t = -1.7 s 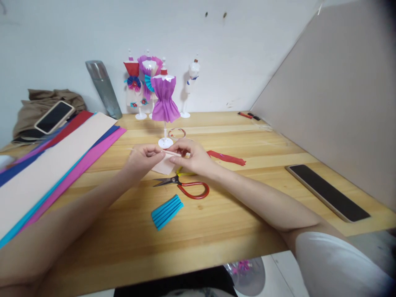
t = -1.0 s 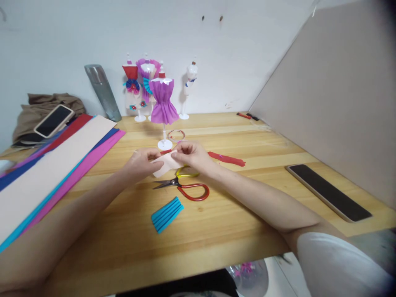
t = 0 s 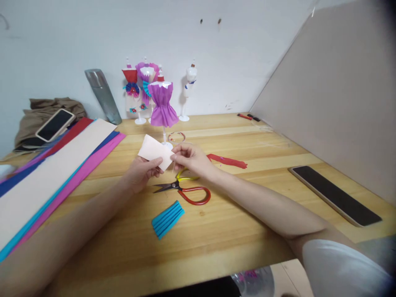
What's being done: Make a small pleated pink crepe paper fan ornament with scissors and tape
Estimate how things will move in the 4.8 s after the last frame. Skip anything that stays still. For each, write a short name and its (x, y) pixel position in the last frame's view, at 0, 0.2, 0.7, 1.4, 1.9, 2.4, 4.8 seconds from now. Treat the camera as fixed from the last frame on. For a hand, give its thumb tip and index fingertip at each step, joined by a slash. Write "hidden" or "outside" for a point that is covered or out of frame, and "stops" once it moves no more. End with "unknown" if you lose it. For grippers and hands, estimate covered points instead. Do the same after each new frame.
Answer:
small pale pink crepe paper piece: (156, 152) (147, 145) (141, 140) (168, 168) (168, 168) (165, 173) (152, 168)
scissors with red and yellow handles: (183, 186) (183, 186) (181, 175) (184, 150) (185, 150) (184, 151) (187, 158)
left hand: (165, 158)/(163, 157) (157, 150)/(151, 154) (149, 146)/(141, 154) (173, 180)/(170, 173) (171, 161)/(173, 164) (172, 160)/(172, 166) (165, 157)/(162, 161)
right hand: (170, 157)/(173, 156) (184, 178)/(173, 166) (194, 181)/(177, 176) (170, 163)/(178, 146) (169, 161)/(177, 146) (169, 163)/(177, 148) (179, 170)/(180, 165)

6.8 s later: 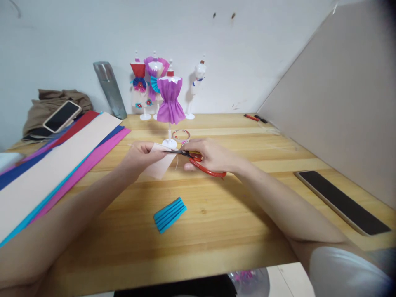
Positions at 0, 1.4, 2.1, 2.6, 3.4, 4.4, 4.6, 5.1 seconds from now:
scissors with red and yellow handles: (191, 155) (190, 157) (189, 157) (188, 158) (192, 167) (188, 184) stops
right hand: (182, 168)/(184, 162) (180, 170)/(178, 161) (180, 169)/(183, 164) (178, 168)/(184, 165) (188, 178)/(189, 173) (189, 175)/(189, 177) (181, 169)/(184, 173) (177, 164)/(178, 166)

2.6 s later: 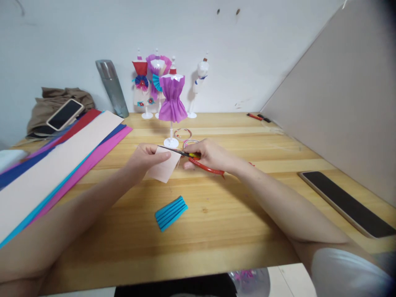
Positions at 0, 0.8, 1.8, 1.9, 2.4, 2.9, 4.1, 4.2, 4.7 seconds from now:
small pale pink crepe paper piece: (164, 165) (162, 163) (158, 159) (159, 159) (158, 159) (159, 161) (166, 166) stops
scissors with red and yellow handles: (190, 156) (194, 166) (190, 183) stops
thin pale pink paper offcut: (179, 161) (179, 161) (179, 161) (179, 161) (174, 164) (216, 153) (213, 165) (213, 166) (216, 146)
left hand: (175, 155)/(171, 160) (173, 154)/(173, 155) (167, 146)/(165, 152) (167, 147)/(164, 152) (166, 146)/(163, 150) (167, 147)/(165, 152) (175, 154)/(172, 159) stops
right hand: (180, 167)/(186, 164) (190, 177)/(190, 172) (190, 173)/(190, 176) (182, 168)/(186, 172) (179, 162)/(179, 165) (231, 151)/(227, 154) unknown

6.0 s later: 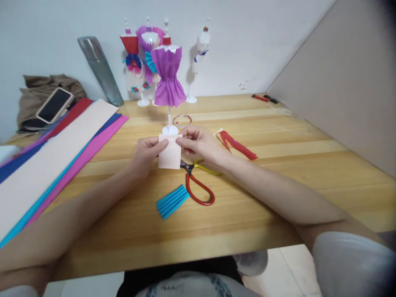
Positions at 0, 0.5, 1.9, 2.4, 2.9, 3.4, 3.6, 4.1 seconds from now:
small pale pink crepe paper piece: (170, 152) (166, 152) (170, 148) (170, 136) (170, 132) (168, 124) stops
left hand: (170, 141)/(173, 144) (168, 139)/(168, 145) (165, 135)/(162, 139) (168, 137)/(165, 138) (167, 135)/(162, 138) (169, 138)/(163, 139) stops
right hand: (171, 142)/(180, 143) (173, 141)/(180, 144) (176, 136)/(180, 137) (177, 134)/(182, 135) (178, 133)/(183, 136) (178, 135)/(184, 136) stops

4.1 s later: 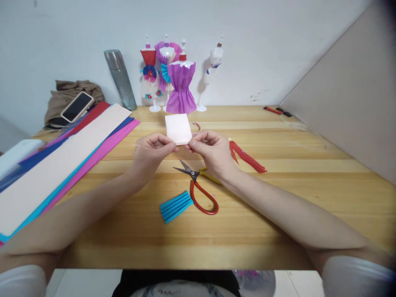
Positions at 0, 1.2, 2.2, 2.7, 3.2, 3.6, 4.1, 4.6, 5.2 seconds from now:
small pale pink crepe paper piece: (179, 130) (178, 135) (174, 140) (180, 151) (180, 150) (181, 148) (181, 138) (181, 139) (181, 141)
left hand: (178, 144)/(173, 146) (178, 142)/(171, 143) (171, 134)/(162, 130) (183, 150)/(175, 126) (177, 144)/(177, 145) (179, 143)/(179, 144) (180, 143)/(177, 142) (179, 143)/(174, 144) (179, 146)/(172, 148)
right hand: (187, 142)/(194, 142) (187, 142)/(191, 141) (185, 154)/(188, 157) (186, 144)/(190, 144) (188, 143)/(189, 144) (187, 143)/(187, 141) (187, 142)/(191, 142) (188, 143)/(194, 143) (187, 146)/(195, 146)

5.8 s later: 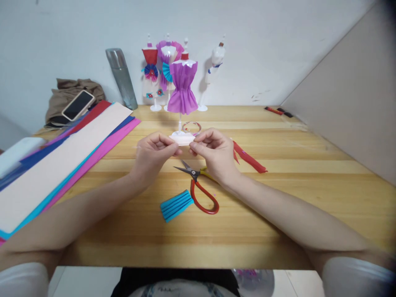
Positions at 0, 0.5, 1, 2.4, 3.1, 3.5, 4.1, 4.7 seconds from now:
left hand: (181, 145)/(174, 146) (180, 144)/(174, 145) (175, 142)/(180, 138) (178, 142)/(174, 143) (180, 142)/(175, 141) (181, 143)/(176, 143) (182, 146)/(174, 146) (176, 144)/(179, 139)
right hand: (189, 144)/(197, 143) (190, 143)/(192, 140) (190, 143)/(189, 139) (188, 142)/(190, 140) (189, 142)/(192, 141) (190, 142)/(193, 143) (189, 143)/(193, 141) (188, 144)/(187, 139)

